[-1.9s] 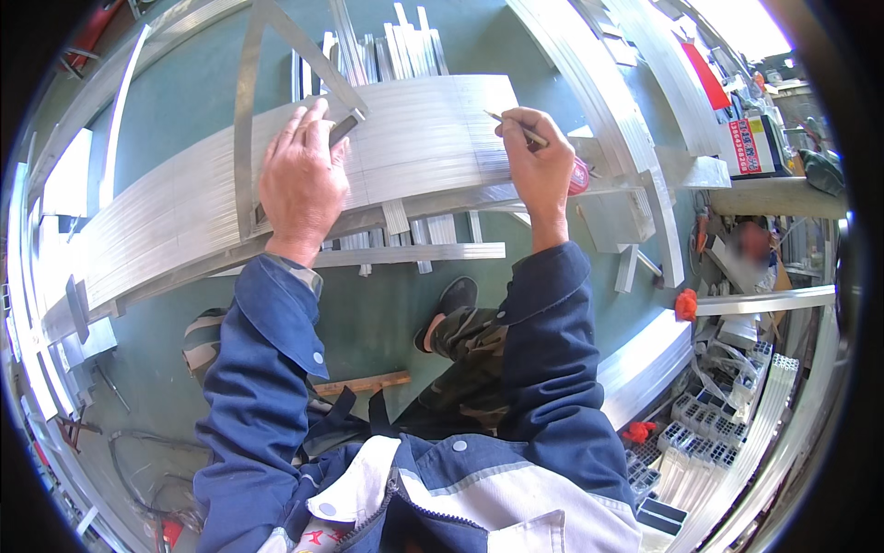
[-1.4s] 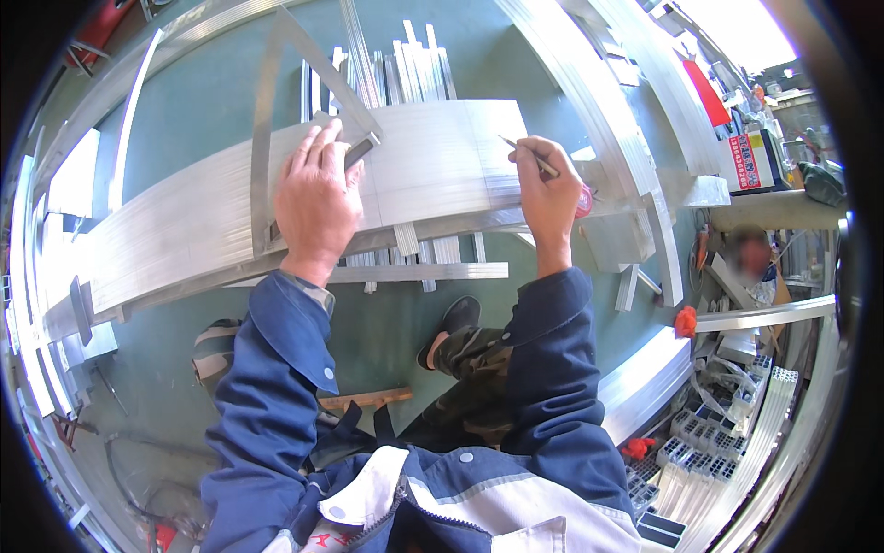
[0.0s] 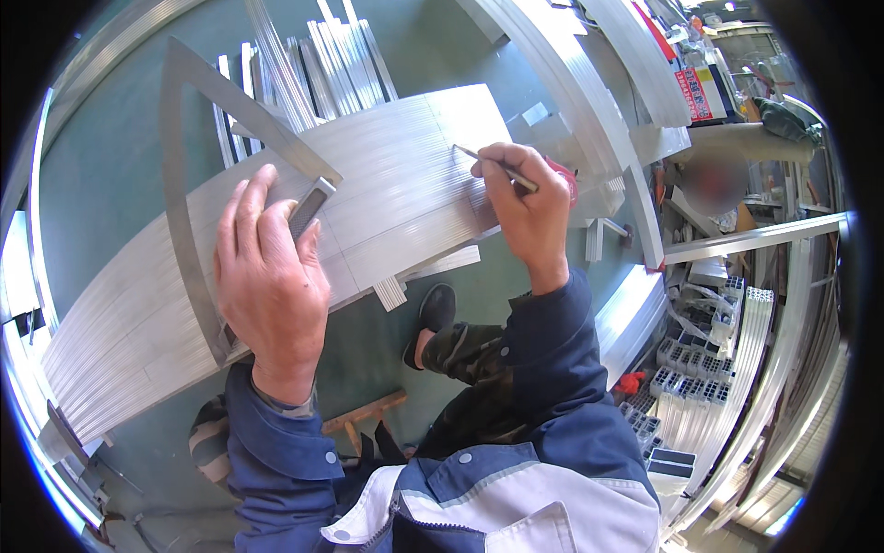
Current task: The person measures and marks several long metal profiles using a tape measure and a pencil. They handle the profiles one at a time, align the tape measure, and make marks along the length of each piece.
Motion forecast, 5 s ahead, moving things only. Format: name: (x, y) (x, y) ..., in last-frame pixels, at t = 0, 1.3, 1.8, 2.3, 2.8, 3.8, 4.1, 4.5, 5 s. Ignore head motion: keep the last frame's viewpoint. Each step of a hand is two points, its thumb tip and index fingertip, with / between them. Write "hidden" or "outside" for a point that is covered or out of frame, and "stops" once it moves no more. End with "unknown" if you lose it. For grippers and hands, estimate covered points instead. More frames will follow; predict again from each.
metal triangle square: (238, 180) (241, 187) (234, 194) (362, 283) (445, 430) (594, 85) hidden hidden hidden
pencil: (500, 167) (531, 198) (526, 151) (468, 332) hidden hidden hidden hidden hidden
large bundle of aluminium profiles: (283, 235) (283, 235) (283, 235) (283, 235) (283, 235) (283, 235) (283, 235) (283, 235) (152, 272)
left hand: (300, 224)/(285, 209) (303, 226)/(288, 207) (323, 220)/(306, 201) (422, 389)/(413, 359) (382, 473)/(401, 444) (301, 365)/(309, 342) (249, 346)/(268, 311) (215, 319)/(241, 283) (216, 303)/(236, 266)
right hand: (489, 168)/(487, 155) (519, 193)/(514, 182) (530, 179)/(516, 152) (438, 339)/(437, 287) (391, 446)/(386, 429) (594, 118)/(600, 103) (561, 83)/(566, 57) (183, 233)/(160, 168) (186, 227)/(191, 202)

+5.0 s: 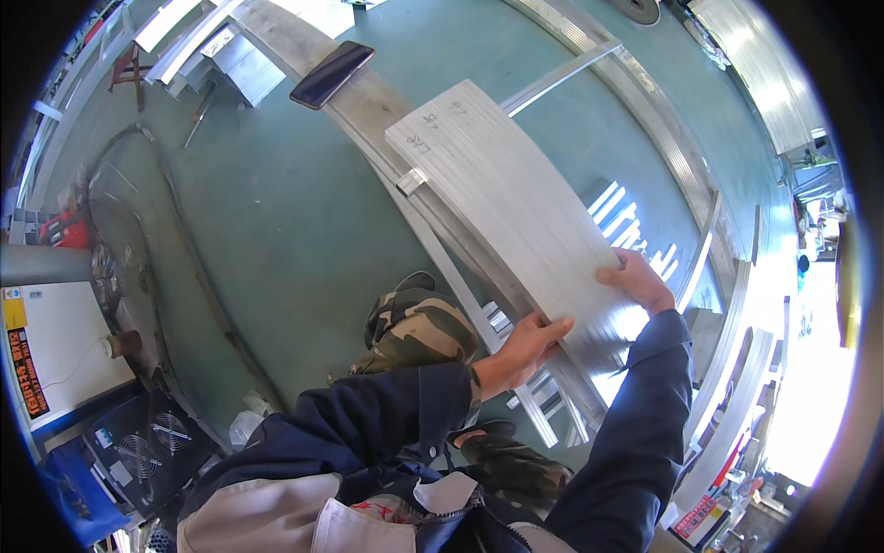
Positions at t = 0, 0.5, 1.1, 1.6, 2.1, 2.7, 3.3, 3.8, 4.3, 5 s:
pencil: hidden hidden hidden hidden hidden hidden hidden hidden (588, 262) (674, 400)
large bundle of aluminium profiles: (541, 228) (541, 217) (529, 237) (535, 238) (533, 241) (545, 244) (540, 245) (582, 316) (566, 334) (610, 468)
left hand: (568, 316)/(569, 312) (567, 317)/(570, 315) (555, 316)/(572, 311) (560, 307)/(572, 307) (566, 305)/(574, 299) (569, 301)/(575, 295) (569, 302)/(573, 294) (541, 280)/(562, 283) (502, 257)/(517, 272) (658, 392)/(613, 387)
right hand: (597, 274)/(594, 260) (619, 295)/(618, 267) (580, 327)/(585, 283) (579, 316)/(604, 269) (579, 314)/(606, 275) (574, 345)/(619, 300) (573, 345)/(617, 299) (557, 332)/(599, 288) (547, 312)/(576, 285) (614, 446)/(662, 424)

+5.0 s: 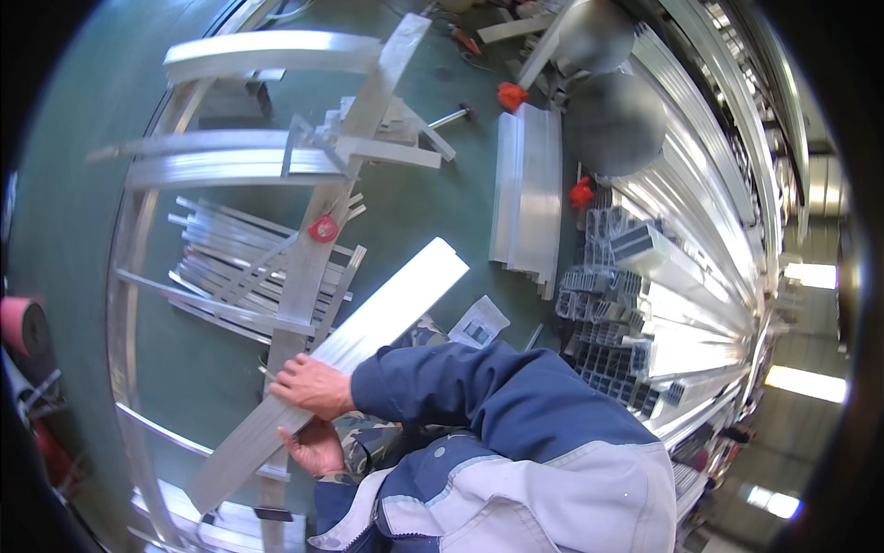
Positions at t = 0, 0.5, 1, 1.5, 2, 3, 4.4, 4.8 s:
pencil: (265, 371) (444, 241) (555, 239) (584, 270) (581, 261) (576, 248) (505, 199) (506, 192)
large bundle of aluminium profiles: (325, 371) (485, 244) (558, 195) (569, 224) (562, 218) (575, 188) (523, 160) (526, 166)
left hand: (277, 429)/(288, 398) (396, 292)/(408, 282) (524, 195)/(518, 178) unknown
right hand: (310, 406)/(282, 388) (432, 306)/(437, 249) (522, 269)/(544, 237) (549, 280)/(574, 268) (540, 284)/(561, 281) (548, 244)/(568, 243) (482, 193)/(505, 191) (486, 188)/(506, 186)

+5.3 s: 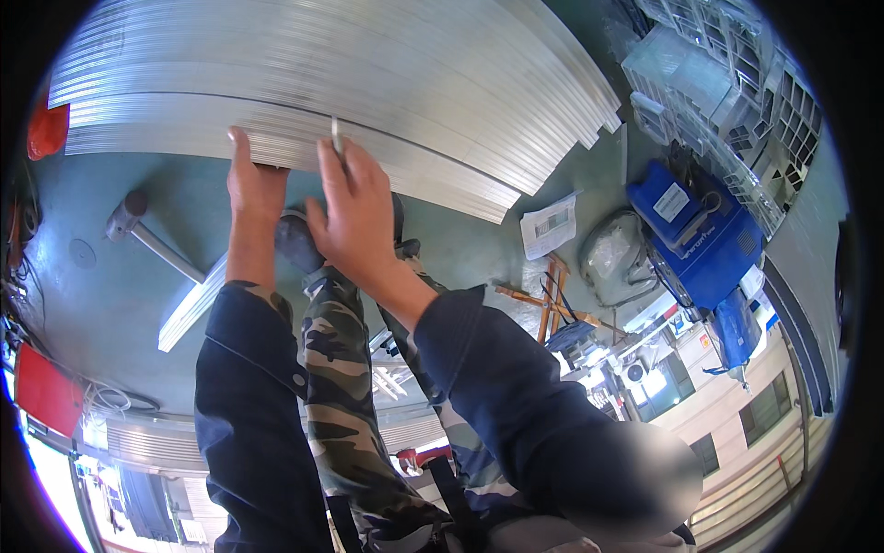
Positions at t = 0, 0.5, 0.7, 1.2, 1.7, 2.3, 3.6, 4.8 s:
pencil: (337, 137) (421, 178) (438, 216) (470, 324) (301, 467) (379, 501) hidden hidden
large bundle of aluminium profiles: (290, 138) (281, 141) (196, 92) stops
left hand: (230, 127)/(264, 116) (238, 124)/(272, 123) (312, 187)/(312, 194) (397, 394)/(394, 366) (401, 468)/(394, 445) (466, 450)/(464, 440) (427, 463)/(425, 450) (361, 457)/(372, 429)
right hand: (317, 197)/(328, 139) (384, 228)/(402, 173) (418, 257)/(426, 205) (448, 332)/(437, 297) (280, 478)/(291, 441) (367, 510)/(371, 504) (345, 441)/(324, 427) (337, 408)/(338, 401)

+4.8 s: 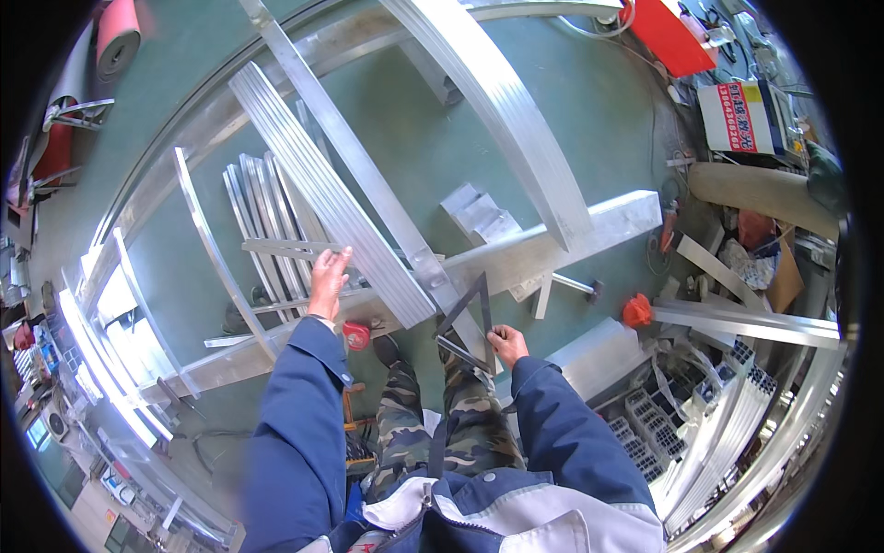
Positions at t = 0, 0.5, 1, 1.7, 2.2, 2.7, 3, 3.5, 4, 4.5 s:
metal triangle square: (470, 326) (462, 325) (455, 324) (460, 323) (468, 344) hidden hidden hidden hidden hidden
bundle of aluminium profiles: (331, 200) (332, 200) (330, 202) (314, 215) (265, 292) (227, 358) (224, 364) (211, 352) (217, 354) (224, 336)
left hand: (346, 248)/(329, 252) (358, 245)/(356, 246) (346, 218)/(340, 218) (328, 220)/(326, 212) (302, 295)/(292, 276) (288, 371)/(274, 361) (287, 368)/(276, 369) (252, 367)/(250, 364) (257, 366)/(253, 354) (266, 346)/(262, 335)
right hand: (487, 333)/(486, 333) (478, 336)/(483, 331) (475, 338)/(486, 323) (485, 332)/(493, 324) (506, 321)/(517, 300) (266, 378)/(259, 316) (259, 394)/(235, 329) (240, 378)/(221, 328) (240, 371)/(215, 336) (243, 349)/(216, 319)

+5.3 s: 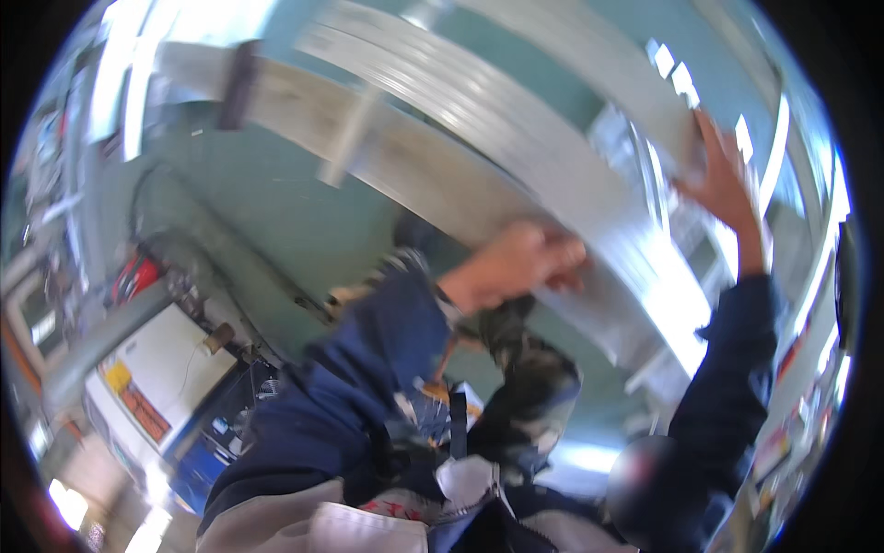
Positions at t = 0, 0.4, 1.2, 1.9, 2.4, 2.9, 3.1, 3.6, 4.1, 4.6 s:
bundle of aluminium profiles: (552, 166) (607, 136) stops
small bundle of aluminium profiles: (649, 97) (652, 87) (657, 66) stops
long narrow aluminium profile: hidden hidden (550, 246) (551, 314) (549, 339) (562, 291) (587, 249) (588, 184) (581, 180) (581, 176)
left hand: (581, 244)/(584, 243) (566, 258)/(577, 239) (521, 366)/(538, 348) (514, 337)/(527, 317) (498, 324)/(522, 286) (531, 307)/(562, 292) (556, 261)/(591, 254) (586, 236)/(617, 229) (578, 233)/(607, 226) (581, 231)/(606, 227)
right hand: (672, 167)/(693, 95) (725, 258)/(769, 209) (545, 257)/(556, 245) (598, 357)/(609, 341) (611, 416)/(630, 398) (633, 426)/(656, 412) (653, 397)/(674, 382) (671, 363)/(690, 342) stops

